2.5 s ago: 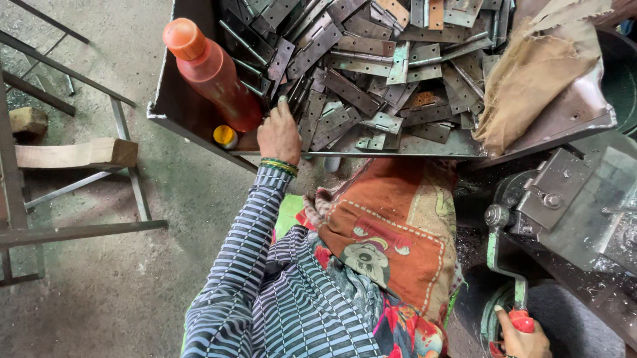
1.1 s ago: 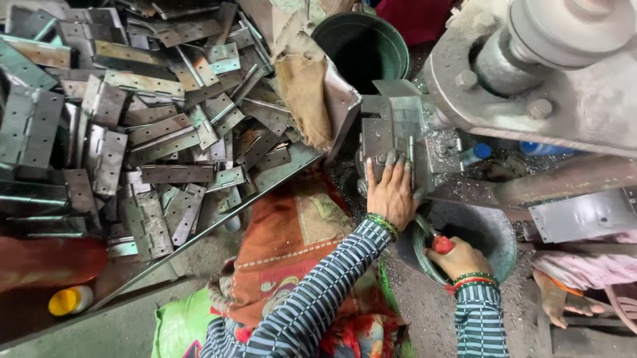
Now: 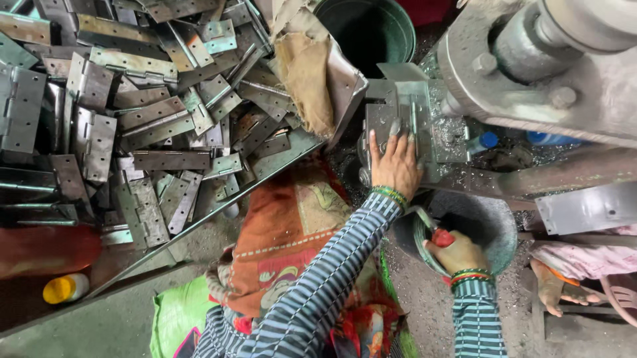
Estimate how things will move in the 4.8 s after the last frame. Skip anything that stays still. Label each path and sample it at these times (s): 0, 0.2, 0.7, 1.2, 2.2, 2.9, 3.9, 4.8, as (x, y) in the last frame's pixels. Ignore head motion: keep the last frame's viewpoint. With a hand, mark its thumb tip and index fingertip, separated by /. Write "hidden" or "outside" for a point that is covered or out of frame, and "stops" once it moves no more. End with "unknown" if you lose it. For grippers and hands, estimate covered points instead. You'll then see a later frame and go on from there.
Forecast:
steel butt hinge: (414, 124) (414, 114) (411, 102) (413, 117) (411, 146) (413, 138) (414, 119) (406, 65)
left hand: (421, 165)/(410, 139) (420, 155)/(410, 126) (414, 141)/(406, 112) (421, 161)/(405, 130) (409, 189)/(413, 154) (414, 181)/(407, 147) (404, 150)/(408, 128) (414, 138)/(413, 111)
right hand: (427, 247)/(442, 244) (414, 240)/(431, 239) (419, 247)/(435, 246) (421, 242)/(439, 242) (417, 242)/(436, 238) (424, 247)/(441, 246) (414, 245)/(429, 245) (416, 242)/(432, 242)

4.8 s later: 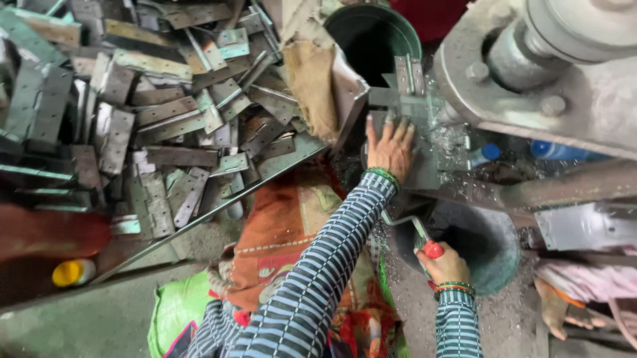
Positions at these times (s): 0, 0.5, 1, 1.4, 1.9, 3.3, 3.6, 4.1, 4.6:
metal crank lever with red grip: (421, 231) (418, 214) (421, 216) (420, 223) (420, 227) (422, 236) (417, 236) (417, 237) (423, 230)
steel butt hinge: hidden hidden (153, 184) (217, 161) (421, 172) (416, 140) (418, 129) (415, 114) (416, 133)
left hand: (416, 148)/(416, 122) (204, 197)/(199, 176) (169, 219)/(152, 211) (225, 199)/(214, 182) (403, 192)/(396, 159) (417, 174)/(411, 150) (414, 158)/(412, 135) (404, 137)/(409, 120) (420, 170)/(409, 136)
right hand: (416, 251)/(433, 253) (410, 238)/(420, 233) (419, 251)/(418, 235) (416, 247)/(432, 246) (415, 247)/(432, 247) (419, 255)/(435, 255) (414, 250)/(429, 251) (414, 252)/(430, 255) (419, 252)/(435, 252)

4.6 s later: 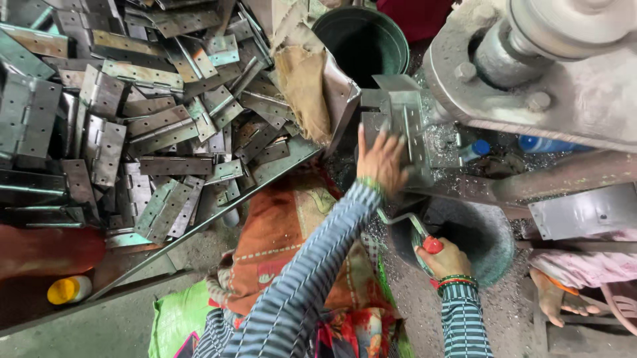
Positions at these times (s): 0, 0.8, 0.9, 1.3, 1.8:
steel butt hinge: (408, 132) (405, 152) (405, 154) (409, 153) (408, 144)
left hand: (413, 169)/(401, 136) (422, 181)/(420, 154) (430, 192)/(427, 167) (415, 190)/(404, 155) (408, 184)/(403, 153)
right hand: (416, 250)/(432, 249) (415, 246)/(429, 242) (414, 245)/(431, 244) (421, 252)/(439, 250) (426, 255)/(444, 255)

